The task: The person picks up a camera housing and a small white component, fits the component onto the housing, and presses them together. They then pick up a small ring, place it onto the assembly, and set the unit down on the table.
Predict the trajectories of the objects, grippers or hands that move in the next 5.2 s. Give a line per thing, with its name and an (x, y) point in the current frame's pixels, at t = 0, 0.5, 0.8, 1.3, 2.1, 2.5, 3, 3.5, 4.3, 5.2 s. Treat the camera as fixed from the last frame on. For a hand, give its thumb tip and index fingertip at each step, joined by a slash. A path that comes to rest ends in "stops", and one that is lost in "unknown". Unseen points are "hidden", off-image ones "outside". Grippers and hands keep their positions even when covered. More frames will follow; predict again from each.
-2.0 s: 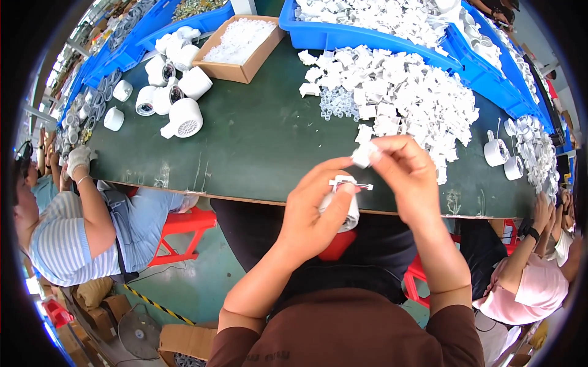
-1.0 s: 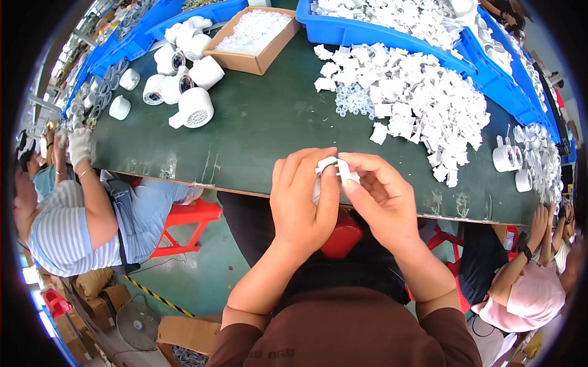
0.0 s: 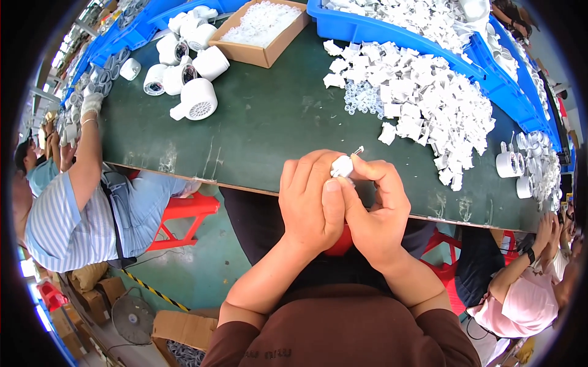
white cylindrical camera housing: (334, 176) (320, 192) (317, 184) (317, 179) (342, 184) (343, 185) (341, 186) (306, 157) hidden (172, 78)
small white plastic clip: (344, 166) (324, 167) (331, 167) (337, 161) (353, 173) (350, 174) (350, 172) (323, 144) hidden hidden
white cylindrical camera housing: (507, 164) (507, 164) (507, 164) (507, 164) (507, 164) (507, 164) (507, 164) (507, 164) (507, 164) (497, 173)
small clear ring: hidden hidden hidden (350, 112) (368, 169) (356, 170) (357, 168) hidden hidden hidden
left hand: (338, 179)/(340, 158) (326, 177)/(324, 159) (328, 177)/(328, 160) (334, 172)/(331, 155) (346, 183)/(351, 164) (347, 183)/(347, 164) (346, 179)/(347, 166) (313, 155)/(311, 136) (241, 68)/(217, 43) (347, 149)/(344, 128)
right hand: (342, 185)/(350, 162) (349, 177)/(343, 168) (350, 172)/(349, 171) (356, 114)/(358, 111) (376, 173)/(369, 164) (363, 175)/(356, 164) (366, 169)/(357, 162) (382, 172)/(376, 168) (384, 186)/(383, 183) (492, 170)/(508, 158)

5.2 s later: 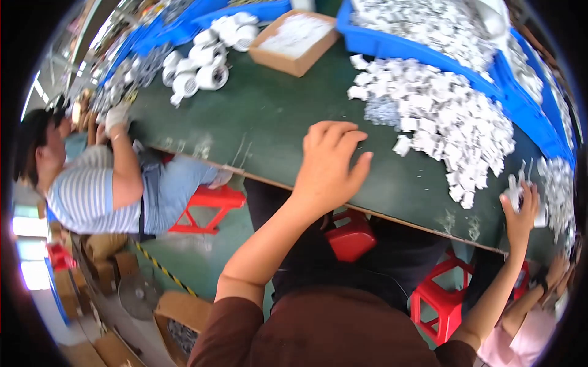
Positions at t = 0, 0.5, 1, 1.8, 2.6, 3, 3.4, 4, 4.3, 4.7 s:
white cylindrical camera housing: (514, 199) (527, 205) (360, 162) (349, 180) (340, 173) (336, 173) (332, 172) (330, 171) (337, 175) (352, 174)
left hand: (364, 158)/(362, 137) (371, 158)/(367, 141) (366, 173)/(358, 136) (343, 160)/(350, 154) (359, 193)/(369, 174) (420, 250)/(423, 245) (419, 248)/(421, 246) (299, 173)/(286, 143) (334, 178)/(333, 141) (351, 177)/(359, 154)
right hand: (509, 195)/(526, 184) (519, 199)/(530, 189) (360, 194)/(372, 149) (369, 162)/(368, 158) (360, 161)/(364, 158) (358, 166)/(361, 162) (355, 165)/(360, 162) (356, 164)/(357, 159) (362, 165)/(363, 159) (384, 171)/(383, 162)

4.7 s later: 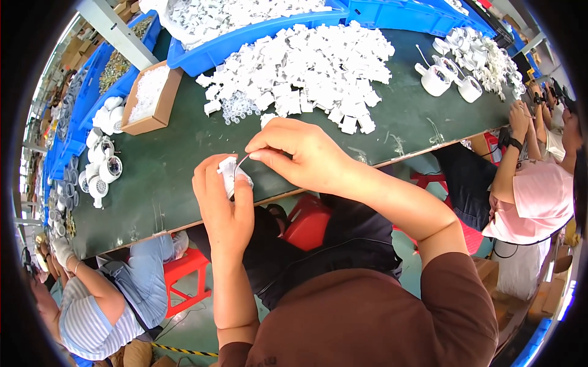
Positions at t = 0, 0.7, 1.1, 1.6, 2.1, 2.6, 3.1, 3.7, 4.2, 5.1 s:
white cylindrical camera housing: (235, 179) (235, 193) (238, 194) (241, 198) (247, 200) (231, 186) (226, 179) (226, 183) (226, 191) (234, 184)
small white plastic clip: (267, 119) (267, 119) (267, 119) (258, 138) (274, 162) (262, 165) (256, 165) stops
left hand: (240, 181)/(232, 158) (247, 178)/(249, 171) (261, 178)/(257, 171) (243, 180)/(249, 176) (257, 177)/(267, 174) (250, 169)/(247, 159) (249, 175)/(242, 151) (260, 177)/(254, 161) (263, 176)/(253, 163) (267, 171)/(254, 161)
right hand: (259, 157)/(253, 151) (264, 167)/(256, 162) (284, 161)/(273, 155) (273, 145)/(257, 131) (294, 168)/(269, 154) (273, 177)/(253, 154) (266, 179)/(252, 155) (265, 180)/(255, 156) (264, 135)/(263, 134) (272, 160)/(262, 157)

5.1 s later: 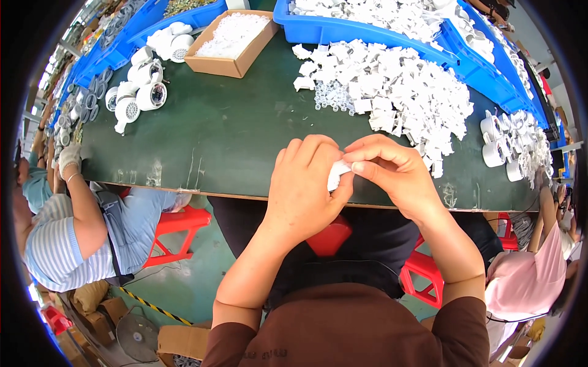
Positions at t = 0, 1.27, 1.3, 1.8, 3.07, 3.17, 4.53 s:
white cylindrical camera housing: (335, 179) (237, 135) (220, 127) (179, 87) stops
white cylindrical camera housing: (494, 153) (494, 153) (494, 153) (490, 164) (364, 166) (358, 171) (353, 216)
left hand: (344, 173)/(339, 158) (245, 137)/(233, 118) (227, 128)/(212, 108) (245, 125)/(226, 96) (357, 164)/(361, 153) (354, 165)/(357, 155) (347, 179)/(360, 186)
right hand: (359, 166)/(350, 159) (419, 158)/(425, 146) (435, 153)/(443, 140) (481, 161)/(497, 152) (378, 168)/(379, 159) (370, 168)/(371, 160) (378, 190)/(370, 179)

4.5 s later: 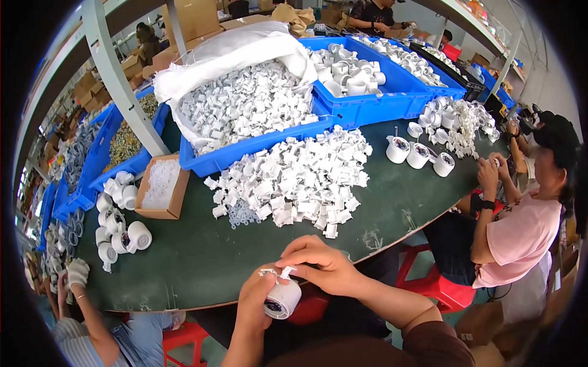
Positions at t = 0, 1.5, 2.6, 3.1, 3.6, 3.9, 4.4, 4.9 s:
white cylindrical camera housing: (282, 298) (255, 275) (250, 284) (257, 280) (264, 277) (261, 279) (207, 274) (117, 273)
small white plastic clip: (288, 272) (259, 269) (251, 271) (256, 267) (257, 268) (257, 269) hidden hidden
small clear ring: hidden hidden (242, 225) (252, 241) (255, 262) (259, 262) hidden hidden
left hand: (267, 274)/(282, 274) (257, 279)/(257, 261) (252, 278)/(246, 265) (258, 274)/(251, 261) (262, 271)/(251, 262) (262, 271)/(251, 264) (213, 274)/(207, 266) (180, 274)/(164, 257)
right hand: (297, 271)/(282, 268) (268, 281)/(260, 264) (248, 225)/(246, 222) (256, 242)/(253, 239) (261, 264)/(257, 260) (262, 260)/(258, 257) (292, 249)/(286, 242) (382, 160)/(400, 138)

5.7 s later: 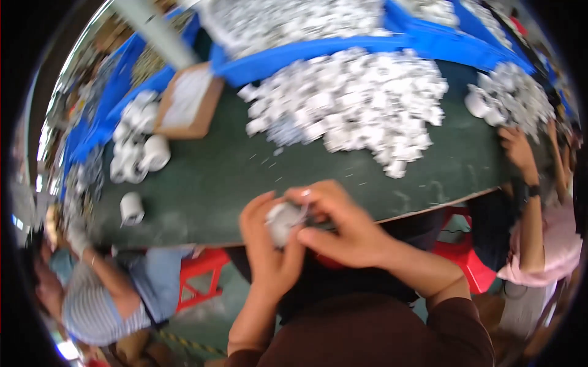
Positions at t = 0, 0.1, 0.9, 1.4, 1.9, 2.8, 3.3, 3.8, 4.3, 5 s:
white cylindrical camera housing: (285, 223) (288, 226) (276, 228) (261, 234) (284, 234) (261, 217) (260, 219) (261, 222) (263, 226) (277, 227)
small white plastic clip: hidden hidden hidden (324, 143) (309, 180) (279, 210) (279, 209) (272, 208) (272, 211) (285, 213)
left hand: (292, 229)/(272, 202) (300, 229)/(281, 202) (281, 219)/(280, 211) (266, 219)/(268, 215) (285, 215)/(290, 210) (266, 216)/(264, 193) (266, 220)/(267, 197) (270, 224)/(271, 202) (274, 219)/(265, 207) (290, 217)/(276, 207)
right hand: (302, 236)/(289, 200) (302, 232)/(287, 205) (293, 212)/(291, 209) (342, 152)/(329, 138) (318, 186)/(309, 169) (286, 225)/(270, 196) (286, 226)/(272, 197) (285, 224)/(270, 200) (293, 159)/(284, 155) (298, 210)/(286, 205)

